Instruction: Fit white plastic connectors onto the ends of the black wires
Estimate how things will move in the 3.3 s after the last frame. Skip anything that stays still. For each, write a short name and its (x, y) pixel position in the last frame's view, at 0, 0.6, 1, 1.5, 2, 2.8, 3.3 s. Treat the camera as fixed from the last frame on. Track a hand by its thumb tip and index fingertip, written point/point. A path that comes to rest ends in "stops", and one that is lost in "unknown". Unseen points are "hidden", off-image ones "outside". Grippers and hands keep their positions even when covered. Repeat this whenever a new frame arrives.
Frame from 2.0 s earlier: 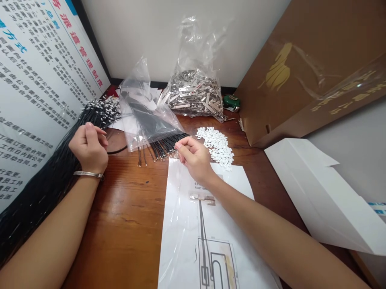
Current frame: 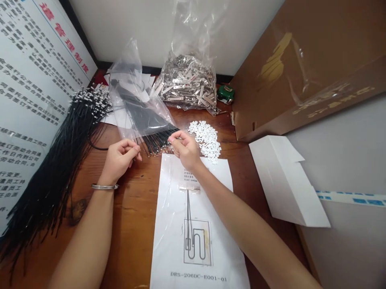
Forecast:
single thin black wire: hidden (146, 142) (146, 145) (167, 143) (207, 196) (150, 224) (152, 226)
left hand: (141, 149)/(138, 153) (155, 159)/(151, 163) (157, 160)/(156, 165) (144, 145)/(142, 162) (134, 141)/(143, 152) (173, 155)/(168, 155) (167, 150)/(163, 152)
right hand: (169, 137)/(173, 142) (159, 152)/(145, 141) (157, 152)/(147, 150) (185, 145)/(179, 140) (222, 148)/(210, 144) (160, 166)/(163, 169) (160, 165)/(159, 170)

